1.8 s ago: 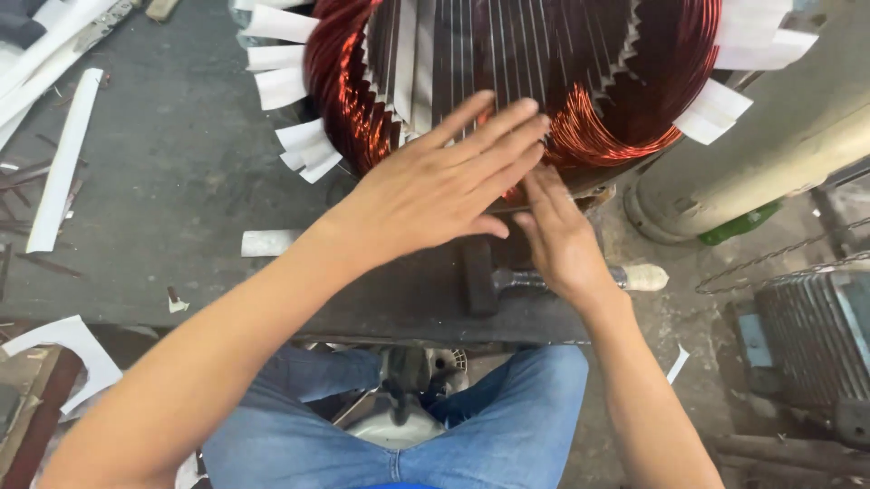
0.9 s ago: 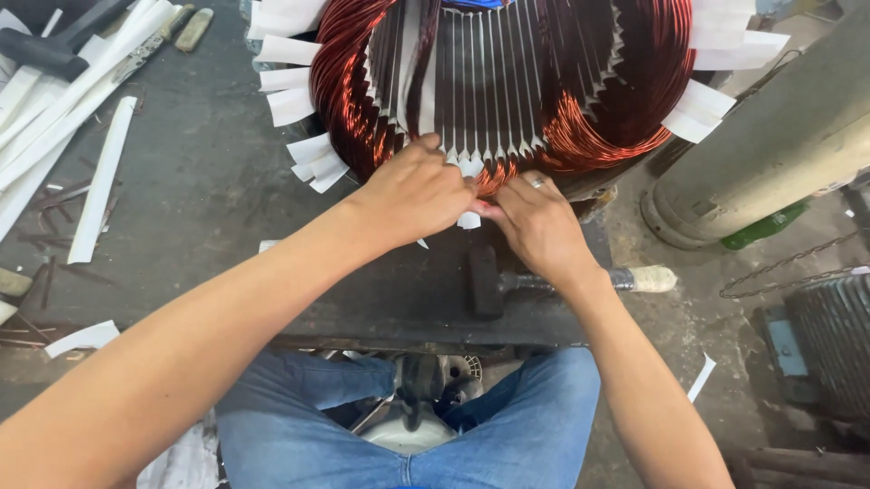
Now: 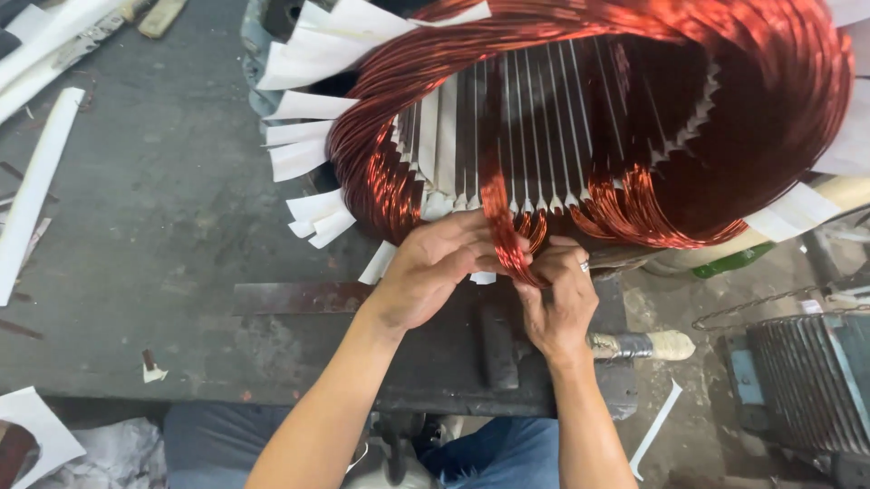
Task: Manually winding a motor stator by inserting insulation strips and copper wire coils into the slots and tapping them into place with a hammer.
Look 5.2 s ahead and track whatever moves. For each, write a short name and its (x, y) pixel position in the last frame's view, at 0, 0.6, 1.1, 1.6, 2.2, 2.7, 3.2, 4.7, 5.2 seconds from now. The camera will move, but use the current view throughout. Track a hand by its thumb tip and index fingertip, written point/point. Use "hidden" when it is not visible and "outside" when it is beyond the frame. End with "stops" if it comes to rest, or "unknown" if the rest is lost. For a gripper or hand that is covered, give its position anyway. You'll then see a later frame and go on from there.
copper wire coil: (500, 224) (484, 229) (454, 230) (429, 230) (451, 221) (475, 191) (519, 192) (504, 213) (496, 219)
left hand: (477, 253)/(510, 211) (461, 261)/(514, 231) (472, 251)/(508, 258) (461, 247)/(489, 257) (465, 248)/(498, 228) (461, 239)/(505, 218) (446, 232)/(499, 227) (474, 269)/(459, 237) (473, 278)/(444, 246)
right hand: (516, 283)/(531, 269) (514, 289)/(530, 271) (501, 295)/(519, 271) (509, 119)/(507, 88) (512, 20)/(508, 23) unknown

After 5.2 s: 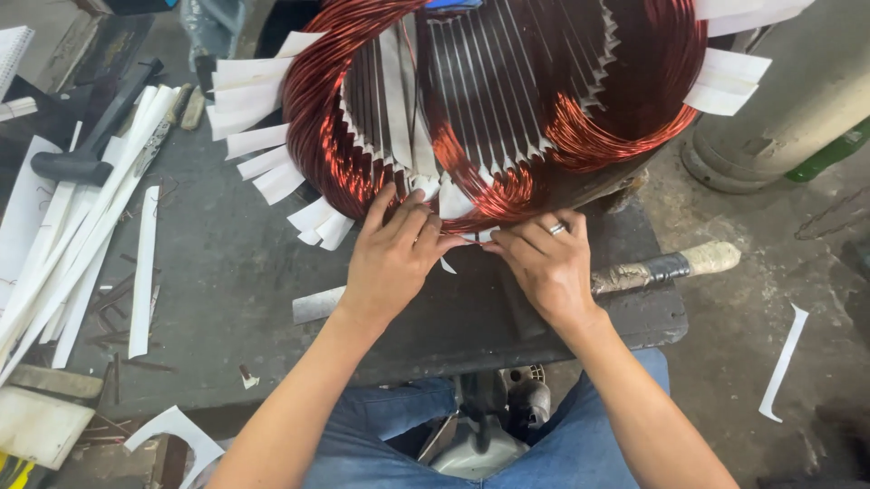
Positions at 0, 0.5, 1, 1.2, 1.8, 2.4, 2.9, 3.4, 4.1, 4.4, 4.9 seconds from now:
copper wire coil: (472, 183) (527, 163) (505, 172) (492, 171) (508, 170) (491, 178) (490, 175) (491, 174) (492, 171) (490, 173) (417, 198)
left hand: (465, 242)/(432, 222) (476, 244)/(432, 225) (477, 244)/(433, 224) (471, 242)/(435, 220) (466, 240)/(431, 219) (466, 240)/(431, 217) (465, 236)/(431, 214) (464, 233)/(434, 220) (475, 238)/(434, 227) (471, 232)/(432, 230) (453, 226)/(435, 223)
right hand: (488, 247)/(495, 242) (517, 233)/(531, 224) (513, 239)/(528, 225) (532, 241)/(543, 211) (486, 207)/(495, 222) (473, 215)/(487, 225) (480, 214)/(486, 226) (477, 212)/(485, 225) (479, 216)/(485, 224) (480, 219)/(489, 226) (420, 228)/(413, 173)

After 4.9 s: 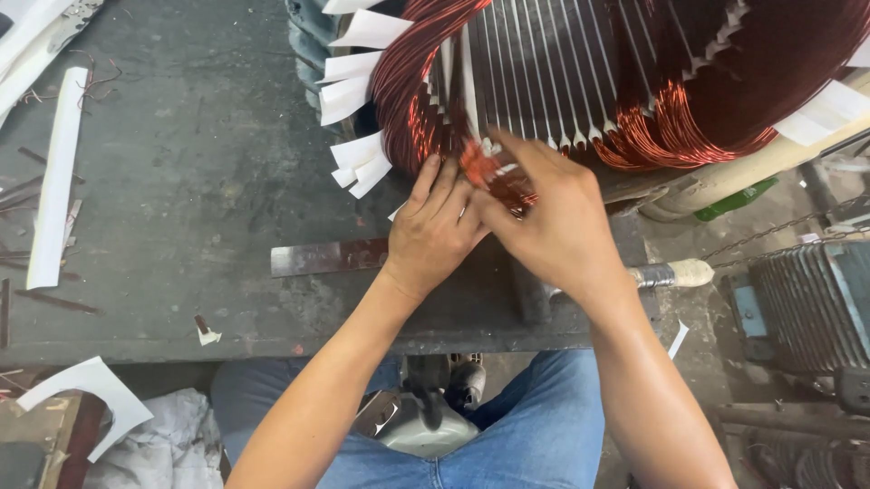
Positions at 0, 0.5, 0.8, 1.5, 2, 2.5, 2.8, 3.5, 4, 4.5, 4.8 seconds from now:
copper wire coil: (476, 160) (454, 141) (474, 155) (463, 159) (478, 161) (474, 159) (477, 161) (482, 192) (490, 198) (494, 206) (484, 211)
left hand: (500, 200)/(480, 192) (501, 211)/(481, 185) (499, 213)/(473, 192) (476, 219)/(467, 209) (488, 223)/(471, 202) (487, 222)/(471, 207) (486, 220)/(481, 198) (483, 215)/(477, 203) (483, 215)/(482, 196) (487, 220)/(482, 203) (476, 217)/(478, 198)
right hand: (482, 194)/(489, 131) (442, 155)/(461, 141) (472, 173)/(479, 167) (455, 169)/(463, 162) (468, 165)/(471, 156) (475, 167)/(478, 160) (475, 168)/(479, 164) (485, 166)/(481, 167) (482, 165)/(481, 161) (484, 166)/(473, 170) (474, 176)/(468, 177)

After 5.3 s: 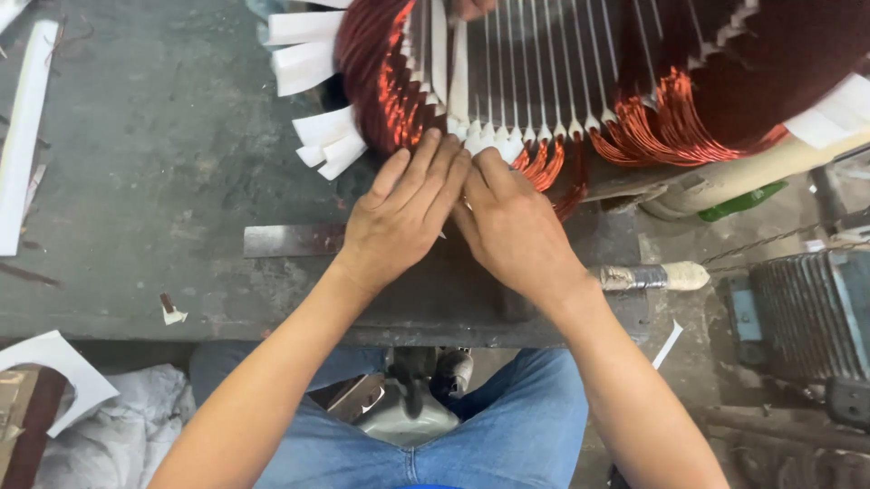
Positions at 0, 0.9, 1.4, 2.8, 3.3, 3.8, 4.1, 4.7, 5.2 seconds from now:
copper wire coil: (537, 170) (495, 206) (498, 204) (498, 197) (496, 200) (492, 198) (492, 195) (495, 199) (488, 193)
pair of white guide strips: (449, 61) (449, 61) (449, 61) (449, 61) (449, 61) (449, 61) (454, 59) (453, 60) (484, 61)
left hand: (448, 194)/(467, 153) (483, 204)/(461, 153) (484, 205)/(467, 152) (504, 226)/(460, 162) (495, 217)/(459, 164) (497, 216)/(459, 164) (501, 213)/(459, 172) (497, 221)/(454, 173) (497, 212)/(456, 181)
right hand: (454, 201)/(464, 180) (526, 234)/(516, 206) (520, 231)/(517, 208) (508, 228)/(532, 217) (520, 208)/(518, 182) (498, 96)/(500, 86) (447, 75)/(467, 40) (431, 123)/(444, 82) (496, 65)/(490, 98)

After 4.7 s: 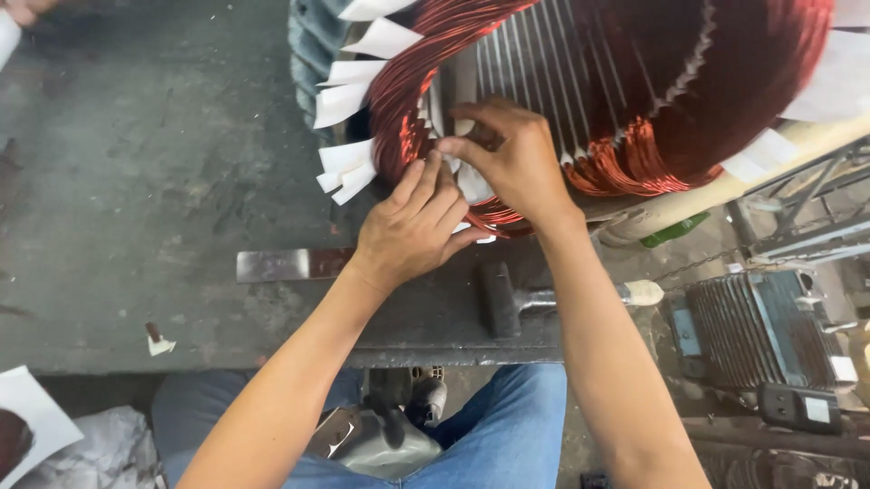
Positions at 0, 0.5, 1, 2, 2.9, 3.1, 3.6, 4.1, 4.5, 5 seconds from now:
copper wire coil: (492, 217) (484, 212) (502, 209) (508, 206) (486, 216) (490, 215) stops
pair of white guide strips: (455, 95) (480, 97) (513, 386) (442, 297) stops
right hand: (437, 149)/(447, 114) (494, 101)/(486, 129) (621, 446)/(630, 469) (446, 344)/(466, 309) (499, 240)/(501, 225) (508, 239)/(505, 224) (522, 231)/(519, 221) stops

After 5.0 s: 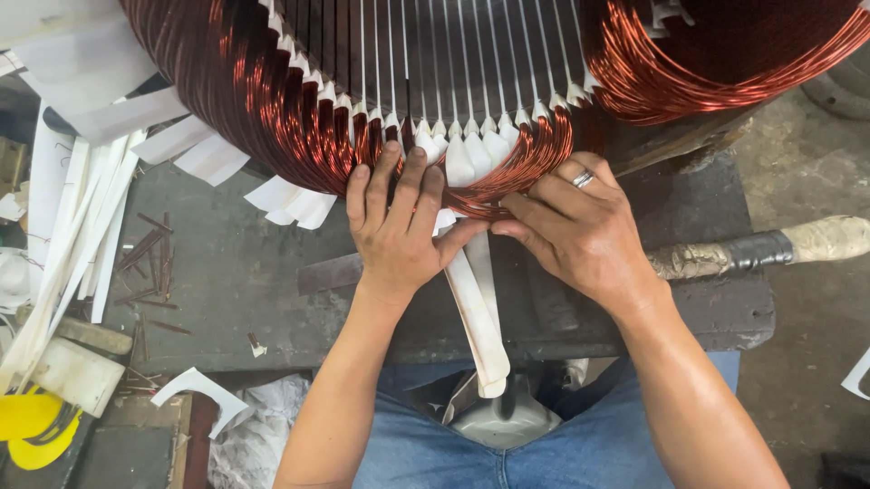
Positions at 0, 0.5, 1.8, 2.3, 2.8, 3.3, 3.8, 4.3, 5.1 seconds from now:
copper wire coil: (478, 200) (477, 195) (501, 185) (494, 187) (498, 173) (489, 189) (486, 188) (501, 179) (515, 166)
mallet with taped handle: (680, 261) (680, 261) (680, 261) (680, 261) (680, 261) (680, 261) (680, 261) (643, 264) (664, 246)
left hand: (490, 226)/(436, 172) (491, 225)/(438, 173) (492, 221)/(461, 183) (460, 201)/(439, 194) (481, 199)/(457, 194) (452, 206)/(422, 199) (437, 192)/(432, 198) (509, 259)/(505, 208) (491, 227)/(513, 184)
right hand: (494, 225)/(503, 204) (496, 227)/(504, 206) (505, 221)/(541, 196) (502, 208)/(537, 181) (492, 204)/(527, 187) (526, 214)/(542, 179) (492, 206)/(538, 190) (592, 293)/(602, 247) (611, 275)/(596, 221)

